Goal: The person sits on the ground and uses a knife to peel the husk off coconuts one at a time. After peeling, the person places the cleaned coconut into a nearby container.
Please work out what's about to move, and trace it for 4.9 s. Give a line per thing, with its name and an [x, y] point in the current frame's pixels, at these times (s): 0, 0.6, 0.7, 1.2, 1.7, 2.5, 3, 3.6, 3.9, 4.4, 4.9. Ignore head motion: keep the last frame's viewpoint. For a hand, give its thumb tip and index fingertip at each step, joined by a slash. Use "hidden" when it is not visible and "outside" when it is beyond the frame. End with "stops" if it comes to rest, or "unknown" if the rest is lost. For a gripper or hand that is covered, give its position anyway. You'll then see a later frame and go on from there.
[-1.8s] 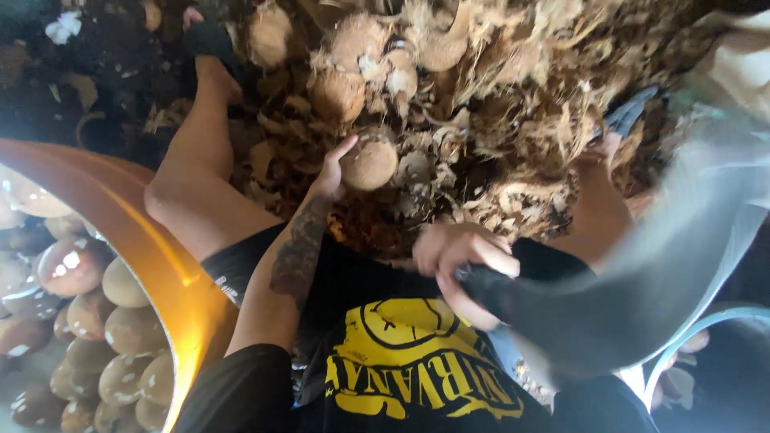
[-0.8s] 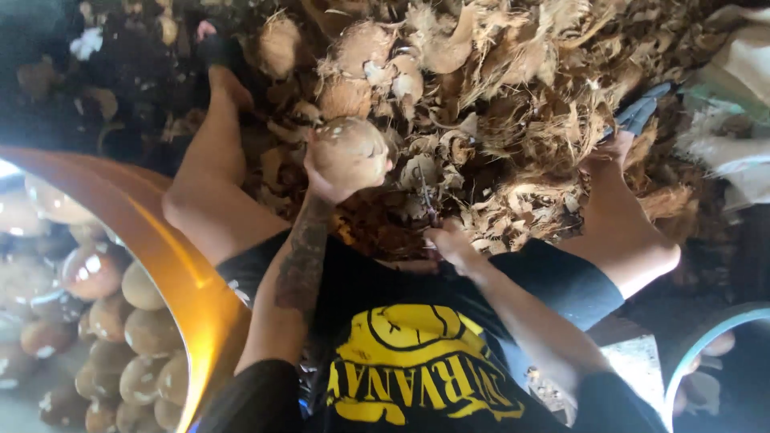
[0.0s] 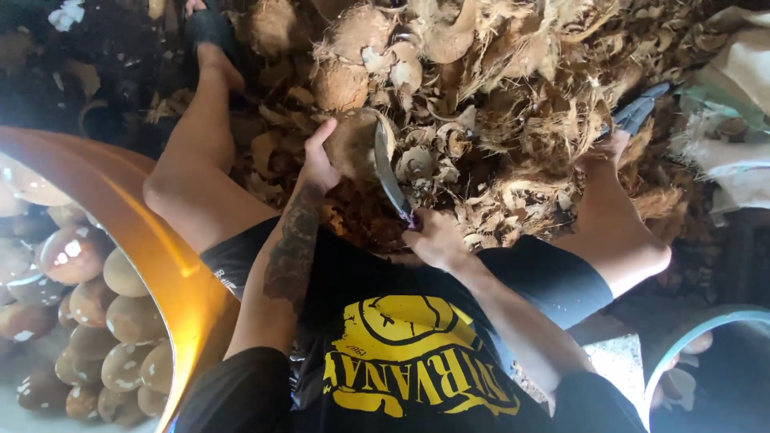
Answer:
large curved knife: [387, 171] [390, 177] [424, 200] [414, 205] [484, 192] [434, 195] [534, 173] [558, 166] [416, 203] [395, 175] [535, 164]
left hand: [336, 115]/[357, 108] [335, 115]/[356, 117] [326, 121]/[351, 121] [335, 126]/[353, 126] [323, 118]/[346, 119] [324, 120]/[351, 124] [325, 123]/[346, 121] [323, 119]/[344, 121] [317, 114]/[338, 114] [320, 119]/[347, 119] [327, 121]/[349, 118]
right hand: [408, 239]/[408, 240] [410, 227]/[414, 232] [420, 230]/[421, 239] [425, 237]/[428, 247] [406, 276]/[409, 282] [401, 232]/[403, 213] [429, 219]/[442, 222] [437, 200]/[442, 202] [402, 223]/[403, 228] [396, 230]/[401, 230] [433, 213]/[435, 221]

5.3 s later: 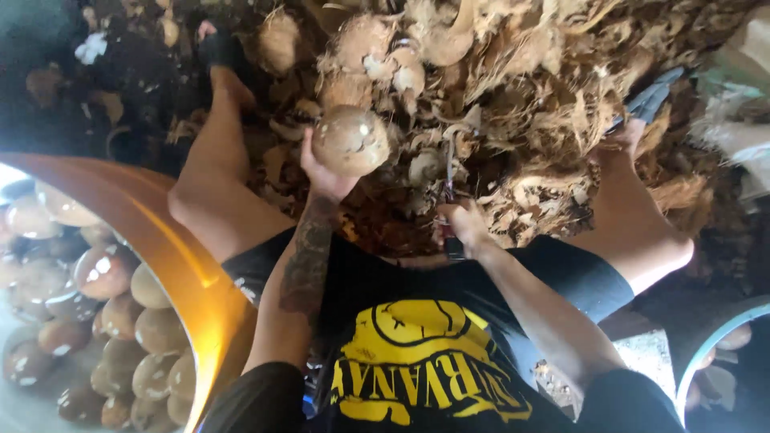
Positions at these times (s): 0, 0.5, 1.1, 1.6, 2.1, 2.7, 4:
round brown coconut: [350, 141] [361, 148] [357, 149] [355, 152] [353, 146] [360, 148] [366, 151]
large curved knife: [450, 180] [416, 185] [398, 168] [567, 244] [465, 154] [463, 154] [506, 171]
left hand: [312, 119]/[339, 109] [330, 118]/[351, 113] [328, 122]/[350, 117] [332, 130]/[351, 128] [323, 119]/[344, 115] [333, 123]/[351, 121] [351, 126]/[350, 124]
right hand: [435, 217]/[435, 224] [417, 229]/[418, 233] [417, 221]/[415, 223] [430, 212]/[432, 216] [430, 209]/[429, 212] [433, 204]/[434, 217] [430, 217]/[427, 224]

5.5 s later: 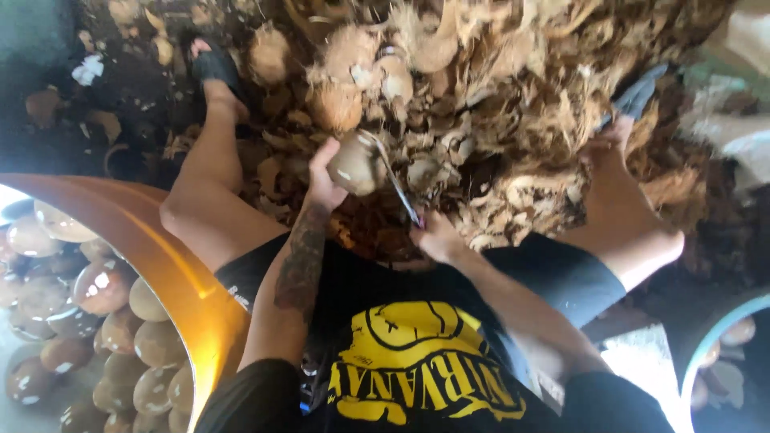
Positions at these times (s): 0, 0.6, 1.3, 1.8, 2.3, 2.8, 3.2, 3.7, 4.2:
large curved knife: [395, 180] [376, 178] [435, 158] [409, 183] [469, 180] [389, 185] [409, 169] [405, 158] [410, 158]
left hand: [335, 136]/[352, 136] [329, 136]/[347, 133] [339, 144]/[358, 146] [313, 138]/[335, 132] [329, 135]/[345, 139] [329, 135]/[350, 138] [310, 131]/[337, 130] [313, 134]/[342, 135] [322, 142]/[359, 133]
right hand: [410, 236]/[417, 243] [375, 269]/[379, 271] [426, 222]/[425, 220] [420, 236]/[419, 242] [413, 232]/[418, 220] [402, 225]/[402, 214] [407, 214]/[418, 215] [411, 210]/[415, 207] [414, 214]/[417, 211]

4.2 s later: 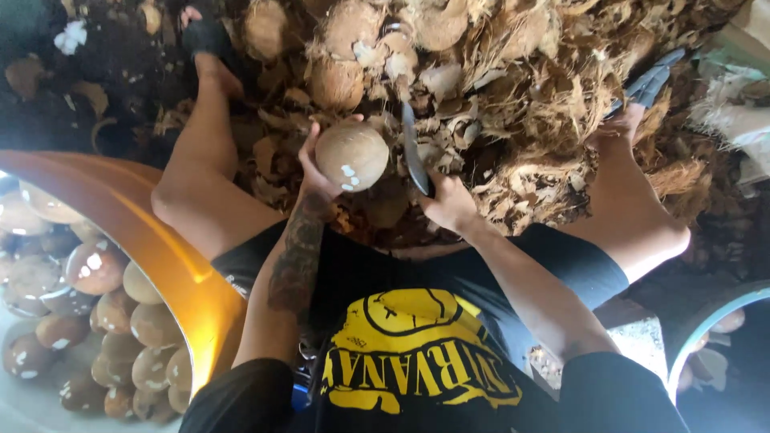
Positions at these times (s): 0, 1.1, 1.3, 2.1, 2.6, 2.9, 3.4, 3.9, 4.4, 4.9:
round brown coconut: [351, 155] [359, 157] [362, 159] [359, 157] [359, 158] [357, 156] [352, 163] [357, 173] [368, 169] [315, 146]
large curved knife: [411, 148] [390, 165] [376, 174] [378, 167] [407, 166] [378, 169] [390, 163] [394, 129] [397, 158] [397, 158]
left hand: [320, 129]/[359, 121] [346, 132]/[362, 137] [349, 137]/[360, 139] [365, 155]/[345, 127] [366, 160]/[342, 127] [362, 159]/[341, 130] [341, 160]/[340, 127] [341, 144]/[357, 147] [359, 131]/[365, 137] [275, 122]/[286, 99]
right hand: [414, 206]/[417, 203] [412, 211]/[411, 202] [403, 209]/[403, 205] [395, 203]/[399, 202] [407, 193]/[407, 194] [397, 200]/[395, 198] [400, 198]/[402, 198] [399, 171]/[413, 148] [367, 157]/[368, 142] [304, 108]/[303, 106]

